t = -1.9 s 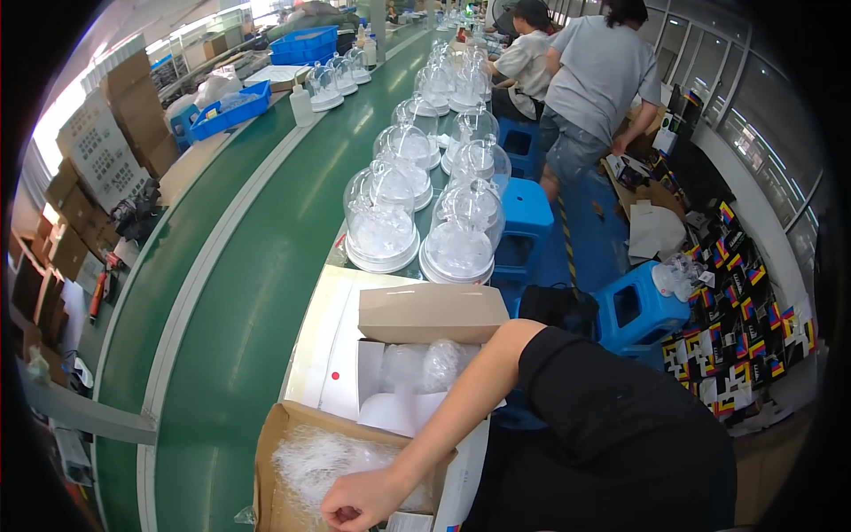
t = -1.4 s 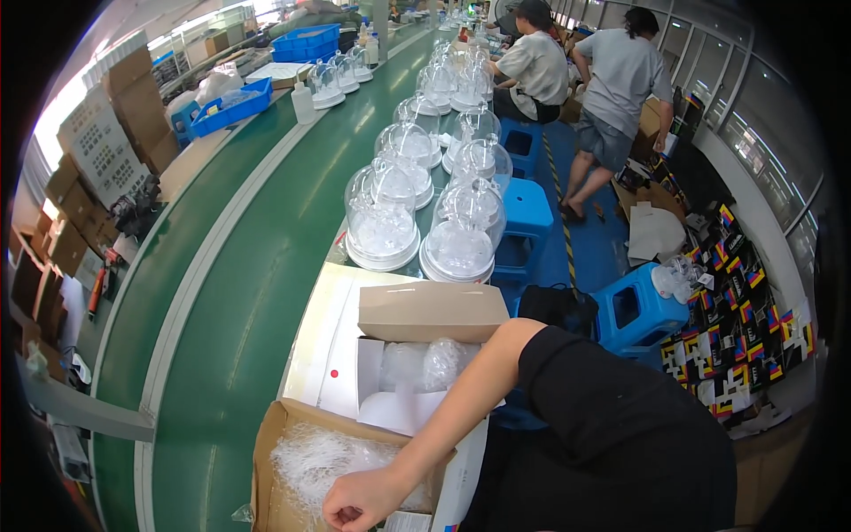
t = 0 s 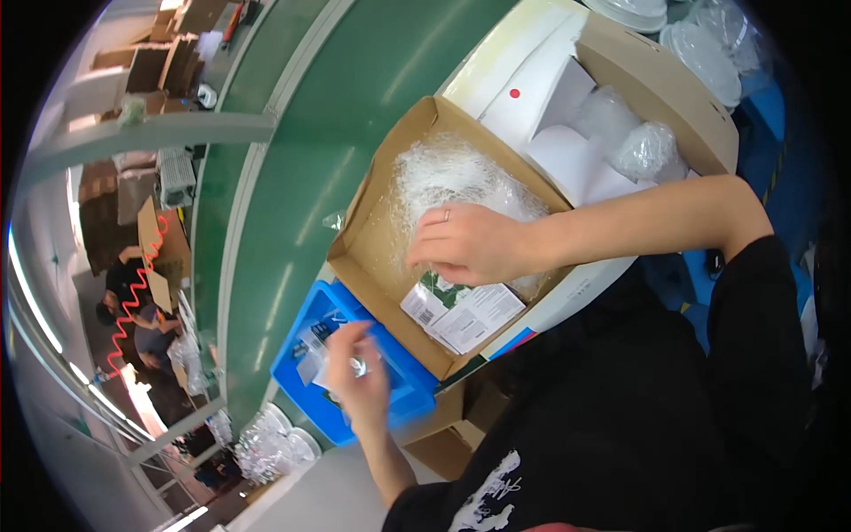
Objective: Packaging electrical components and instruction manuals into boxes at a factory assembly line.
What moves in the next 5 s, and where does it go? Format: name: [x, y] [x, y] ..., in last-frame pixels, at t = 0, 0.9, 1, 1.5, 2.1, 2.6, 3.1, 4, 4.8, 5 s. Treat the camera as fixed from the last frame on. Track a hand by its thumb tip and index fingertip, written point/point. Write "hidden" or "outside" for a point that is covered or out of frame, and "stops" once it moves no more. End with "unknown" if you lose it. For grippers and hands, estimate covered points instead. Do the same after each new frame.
green and white folding paper tag: [476, 317] [476, 317] [476, 317] [476, 316] [463, 318] [475, 314] [430, 300] [410, 290] [388, 291] [389, 291]
left hand: [370, 340]/[366, 327] [464, 331]/[456, 322] [463, 330]/[456, 323] [450, 328]/[444, 317] [451, 324]/[444, 318] [464, 319]/[459, 316] [423, 301]/[408, 283] [414, 299]/[424, 283] [410, 291]/[388, 290] [409, 291]/[387, 291]
right hand: [440, 270]/[420, 265] [438, 266]/[435, 259] [434, 269]/[433, 264] [422, 245]/[414, 242] [429, 241]/[418, 239] [436, 227]/[428, 232] [437, 224]/[424, 227] [449, 267]/[434, 266] [455, 278]/[470, 276] [455, 281]/[471, 277]

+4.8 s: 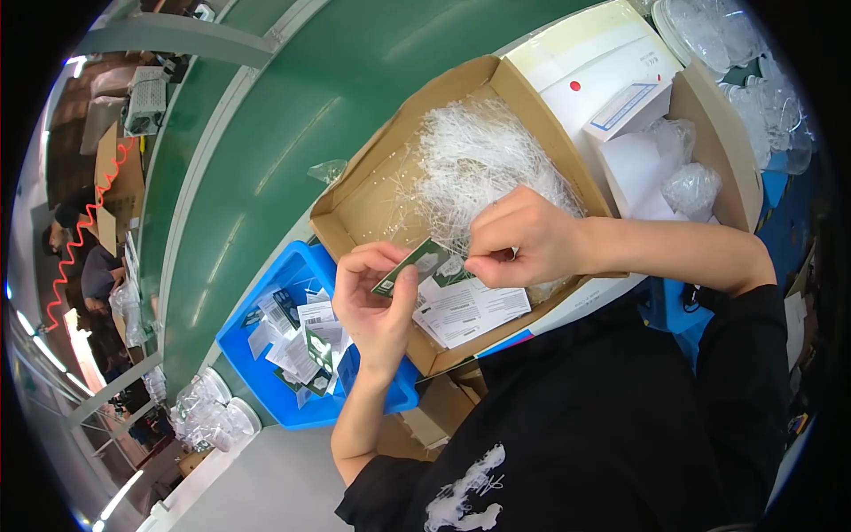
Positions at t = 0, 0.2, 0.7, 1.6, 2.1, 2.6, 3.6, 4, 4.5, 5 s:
green and white folding paper tag: [412, 267] [413, 268] [413, 269] [429, 271] [428, 274] [438, 286] [434, 284] [440, 283] [450, 283] [456, 244]
thin white plastic loop fastener: [453, 253] [453, 254] [451, 256] [458, 246] hidden hidden [462, 260] [455, 261] [447, 263] [449, 270]
left hand: [415, 267]/[389, 262] [413, 267]/[389, 264] [420, 271]/[395, 266] [438, 281]/[424, 281] [432, 277]/[413, 279] [441, 281]/[414, 277] [434, 277]/[407, 272] [444, 283]/[419, 275] [445, 299]/[420, 284] [446, 281]/[436, 262]
right hand: [477, 263]/[495, 264] [476, 266]/[495, 265] [475, 268]/[494, 266] [468, 259]/[485, 257] [470, 261]/[489, 260] [480, 262]/[502, 264] [480, 267]/[509, 258] [479, 271]/[508, 262] [466, 270]/[476, 261] [467, 284]/[473, 273]

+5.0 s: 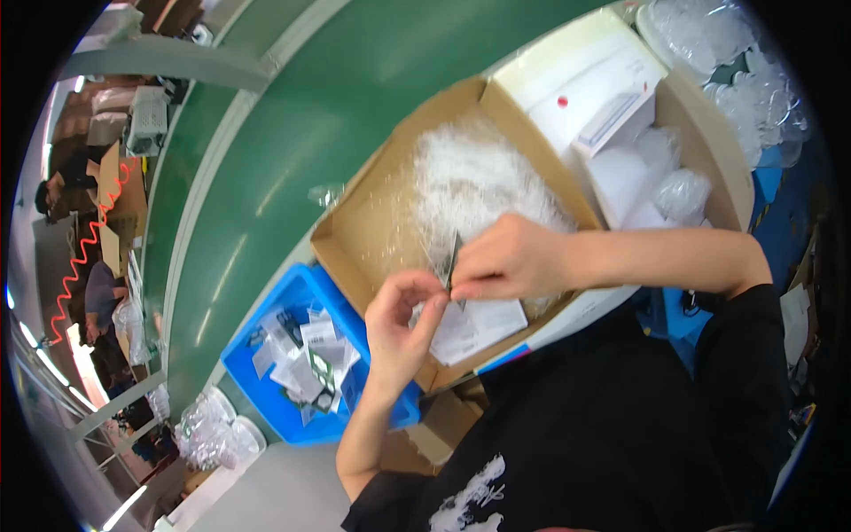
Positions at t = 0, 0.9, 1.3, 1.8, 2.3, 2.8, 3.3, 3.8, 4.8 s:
green and white folding paper tag: [452, 263] [466, 289] hidden hidden hidden hidden hidden hidden hidden
left hand: [444, 300]/[433, 282] [440, 300]/[434, 300] [427, 293]/[422, 291] [413, 276]/[416, 268] [407, 256]/[408, 238] [417, 226]/[419, 211] [405, 243]/[406, 229] [413, 278]/[409, 275] [430, 288]/[429, 293]
right hand: [463, 302]/[468, 291] [435, 258]/[462, 267] [450, 297]/[456, 298] [435, 273]/[440, 280] [431, 259]/[421, 272] [429, 251]/[415, 251] [427, 268]/[419, 268] [436, 276]/[431, 272] [436, 290]/[430, 286]

